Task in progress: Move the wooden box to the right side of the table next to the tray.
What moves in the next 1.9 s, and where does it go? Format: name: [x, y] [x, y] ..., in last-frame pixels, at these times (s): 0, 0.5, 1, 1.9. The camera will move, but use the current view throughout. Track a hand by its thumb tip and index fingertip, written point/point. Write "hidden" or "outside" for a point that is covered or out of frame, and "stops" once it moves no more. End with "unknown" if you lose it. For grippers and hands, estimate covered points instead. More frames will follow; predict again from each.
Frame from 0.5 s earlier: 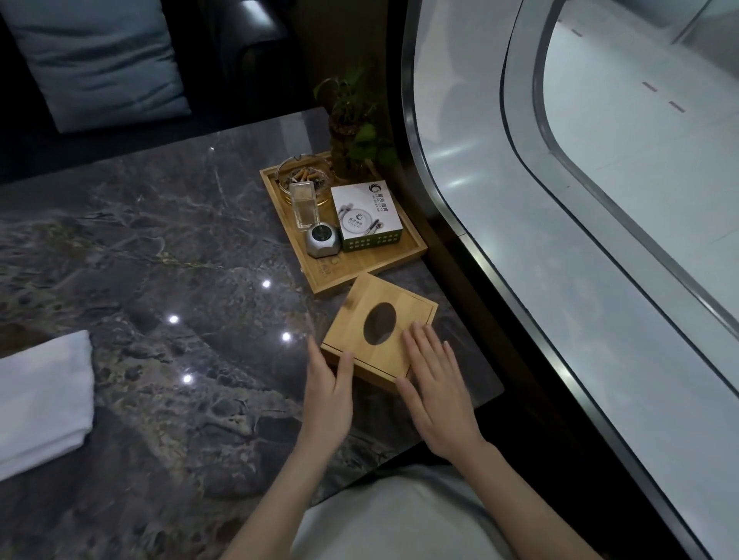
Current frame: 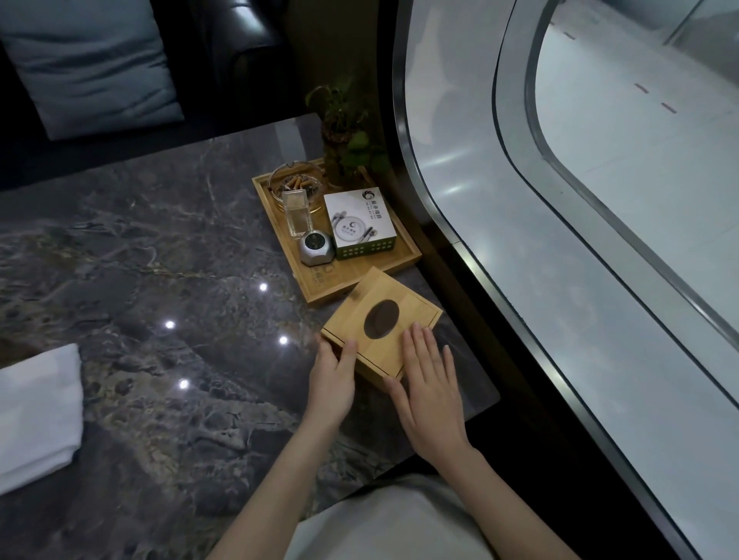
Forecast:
wooden tissue box with oval opening: [381, 323] [399, 296] [412, 282] [409, 283]
left hand: [353, 337]/[332, 325] [365, 300]/[359, 292] [377, 278]/[377, 274] [315, 283]/[331, 294]
right hand: [389, 368]/[409, 328] [389, 343]/[420, 306] [392, 326]/[425, 296] [361, 299]/[362, 300]

